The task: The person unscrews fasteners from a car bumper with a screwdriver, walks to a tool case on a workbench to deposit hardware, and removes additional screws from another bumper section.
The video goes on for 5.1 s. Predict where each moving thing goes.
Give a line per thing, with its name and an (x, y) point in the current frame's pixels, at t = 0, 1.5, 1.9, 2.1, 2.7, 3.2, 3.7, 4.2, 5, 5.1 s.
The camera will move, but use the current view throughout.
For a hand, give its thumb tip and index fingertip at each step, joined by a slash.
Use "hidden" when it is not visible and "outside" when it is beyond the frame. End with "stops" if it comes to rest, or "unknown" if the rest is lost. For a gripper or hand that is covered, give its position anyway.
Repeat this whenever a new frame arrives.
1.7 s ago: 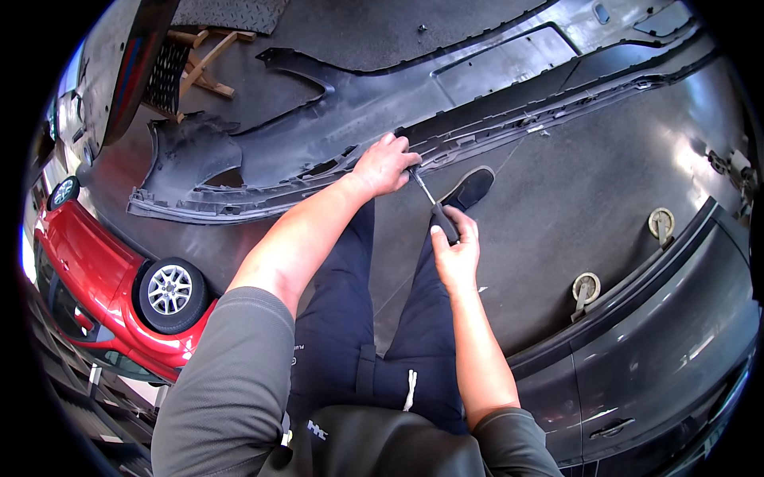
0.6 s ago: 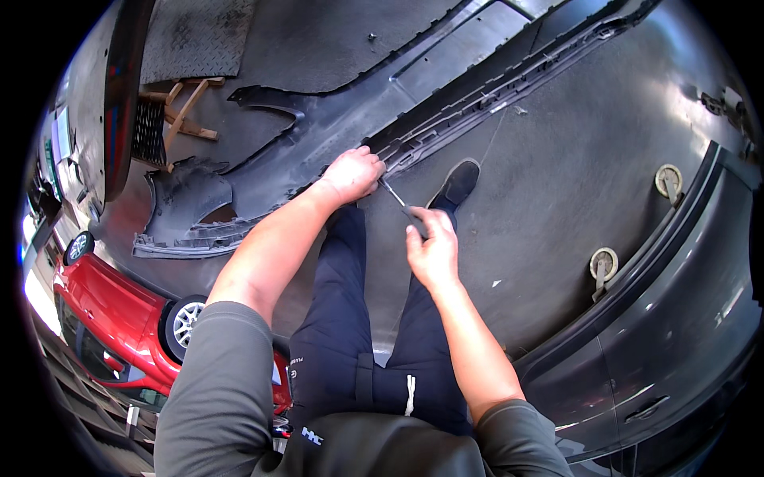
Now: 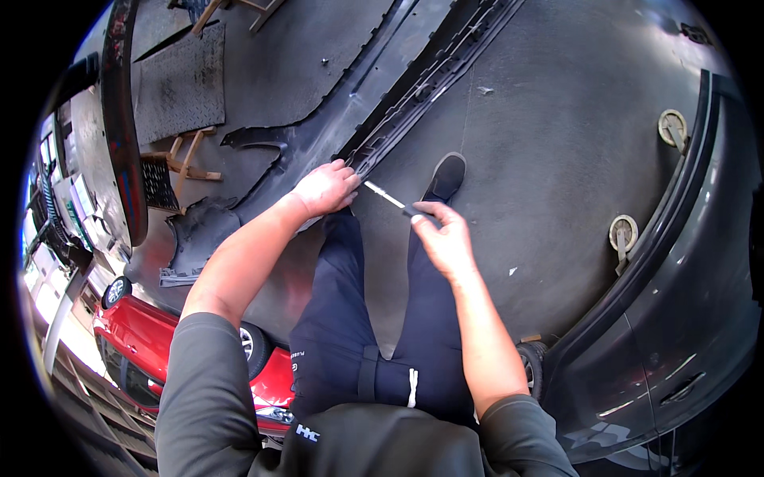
gray-handled socket screwdriver: (403, 207) (442, 118) (450, 118) (448, 117) (451, 116) (445, 126) (448, 125) (446, 129) (459, 125) (459, 129)
left hand: (350, 197)/(350, 185) (409, 101)/(406, 92) (413, 103)/(408, 95) (411, 101)/(406, 93) (411, 102)/(406, 91) (410, 101)/(407, 91) (414, 101)/(411, 90) (412, 102)/(411, 91) (459, 143)/(473, 145) (471, 147)/(479, 152)
right hand: (417, 218)/(417, 205) (452, 134)/(449, 121) (453, 128)/(447, 126) (467, 121)/(455, 125) (456, 129)/(463, 114) (474, 132)/(455, 137) (462, 128)/(454, 131) (449, 151)/(462, 132) (456, 134)/(471, 119) (454, 136)/(468, 120)

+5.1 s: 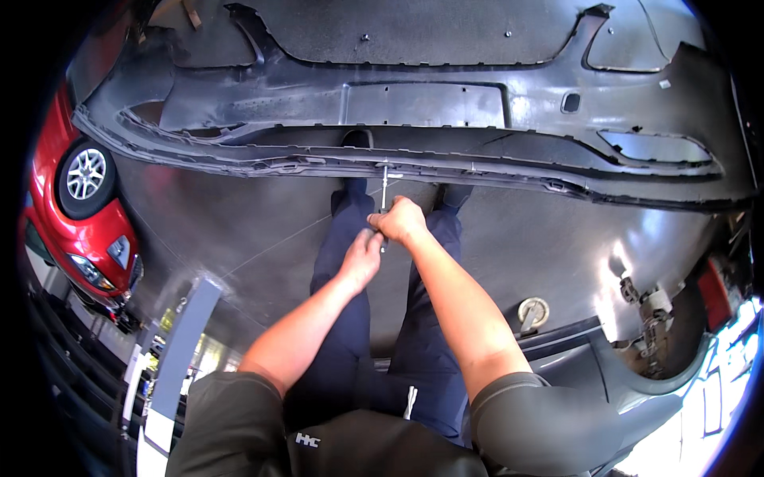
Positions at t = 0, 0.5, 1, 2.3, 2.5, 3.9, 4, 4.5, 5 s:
left hand: (377, 234)/(379, 237) (377, 226)/(389, 247) (380, 223)/(383, 234) (378, 225)/(389, 236) (382, 227)/(384, 230) (382, 231)/(393, 238) (382, 230)/(393, 235) (381, 227)/(398, 234) (388, 225)/(403, 232)
right hand: (374, 216)/(396, 208) (394, 202)/(386, 200) (377, 199)/(385, 209) (382, 205)/(382, 205) (381, 207)/(388, 208) (381, 210)/(385, 210) (377, 209)/(387, 209) (383, 191)/(392, 200) (386, 172)/(391, 178)

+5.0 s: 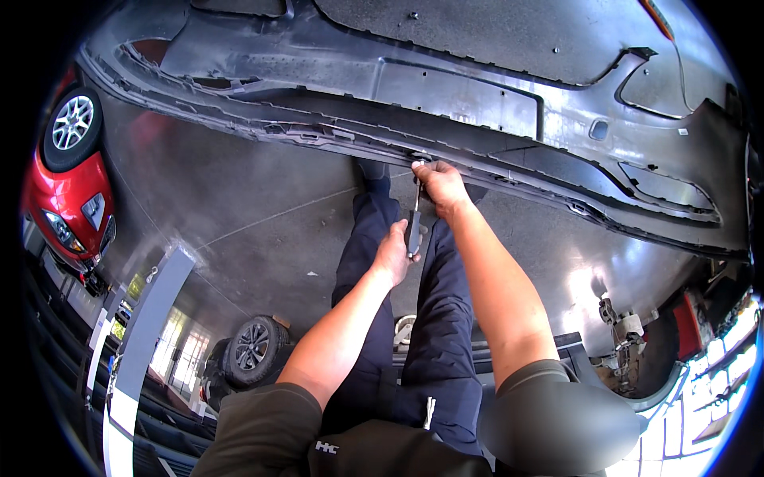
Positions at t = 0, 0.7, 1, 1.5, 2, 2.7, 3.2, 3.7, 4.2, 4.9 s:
gray-handled socket screwdriver: (417, 211) (409, 210) (414, 222) (431, 281) (493, 257) (488, 225) (488, 223) (490, 223) (495, 224) (502, 220)
left hand: (405, 221)/(419, 231) (404, 216)/(414, 225) (400, 220)/(417, 236) (418, 207)/(426, 216) (457, 215)/(463, 217) (485, 249)/(479, 252) (481, 240)/(477, 251) (479, 237)/(491, 254) (484, 239)/(494, 256) (495, 240)/(490, 247)
right hand: (412, 163)/(416, 171) (416, 158)/(417, 166) (413, 163)/(418, 171) (423, 219)/(416, 228) (499, 214)/(488, 213) (493, 180)/(487, 185) (498, 184)/(488, 188) (486, 225)/(487, 228) (489, 222)/(484, 223) (491, 218)/(499, 222)

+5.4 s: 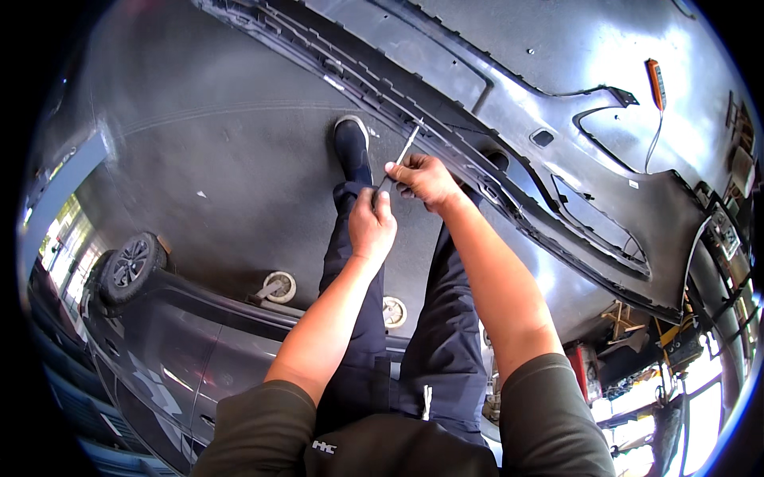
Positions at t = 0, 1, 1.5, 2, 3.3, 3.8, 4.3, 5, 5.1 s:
left hand: (378, 190)/(378, 198) (376, 192)/(379, 206) (377, 191)/(380, 213) (369, 192)/(380, 207) (381, 196)/(375, 205) (368, 190)/(378, 204) (372, 194)/(379, 205) (375, 194)/(389, 209) (376, 193)/(393, 210)
right hand: (386, 168)/(392, 174) (386, 168)/(387, 170) (387, 170)/(391, 174) (383, 168)/(383, 170) (379, 172)/(390, 176) (380, 166)/(385, 176) (386, 156)/(393, 173) (416, 136)/(406, 142) (420, 132)/(409, 137)

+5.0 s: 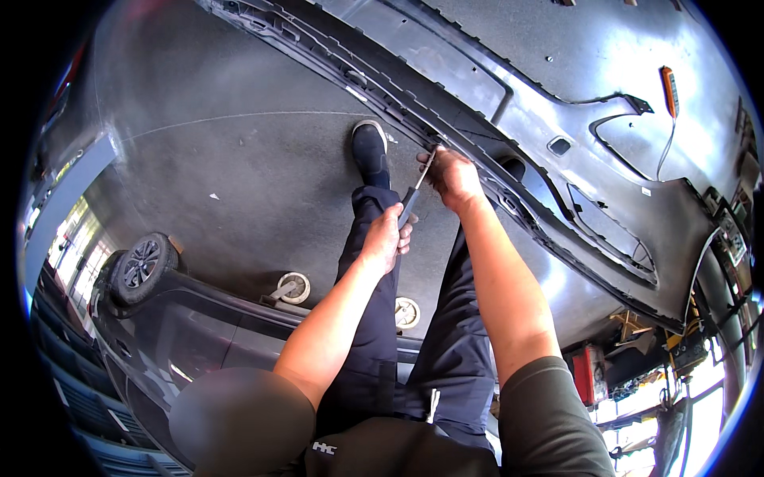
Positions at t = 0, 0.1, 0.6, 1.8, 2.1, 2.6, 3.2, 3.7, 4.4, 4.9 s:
gray-handled socket screwdriver: (415, 191) (420, 191) (411, 193) (480, 322) (501, 271) (502, 251) (504, 255) (499, 249) (495, 246) (493, 246)
left hand: (398, 206)/(412, 220) (400, 205)/(416, 222) (403, 213)/(403, 215) (492, 245)/(488, 257) (475, 235)/(473, 244) (475, 258)/(475, 268) (496, 276)/(492, 264) (489, 268)/(493, 253) (481, 258)/(476, 263) (479, 257)/(473, 266)
right hand: (439, 148)/(429, 153) (443, 144)/(432, 148) (432, 145)/(437, 154) (485, 280)/(474, 289) (512, 254)/(500, 252) (517, 232)/(507, 230) (521, 231)/(515, 224) (522, 227)/(511, 217) (522, 227)/(512, 222) (517, 230)/(509, 225)

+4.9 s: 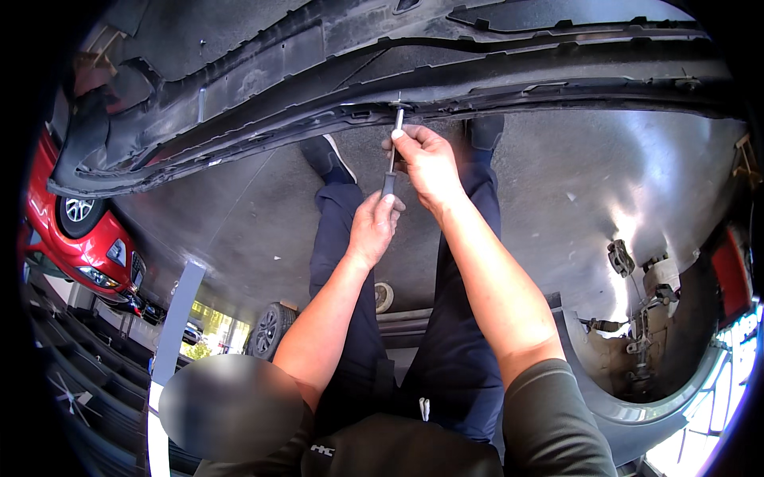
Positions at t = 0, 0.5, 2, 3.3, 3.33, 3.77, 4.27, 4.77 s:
gray-handled socket screwdriver: (392, 173) (395, 172) (401, 161) (406, 157) (405, 155) (401, 156) (405, 160) (407, 160)
left hand: (389, 196)/(400, 210) (399, 199)/(407, 210) (387, 100)/(382, 90) (389, 96)/(382, 89) (390, 95)/(383, 88) (391, 97)/(382, 91) (390, 101)/(379, 94) (392, 100)/(387, 92)
right hand: (395, 133)/(389, 135) (395, 132)/(390, 134) (393, 171)/(387, 162) (398, 168)/(416, 156) (399, 168)/(417, 156) (401, 170)/(404, 152) (393, 166)/(402, 142) (405, 174)/(414, 150)

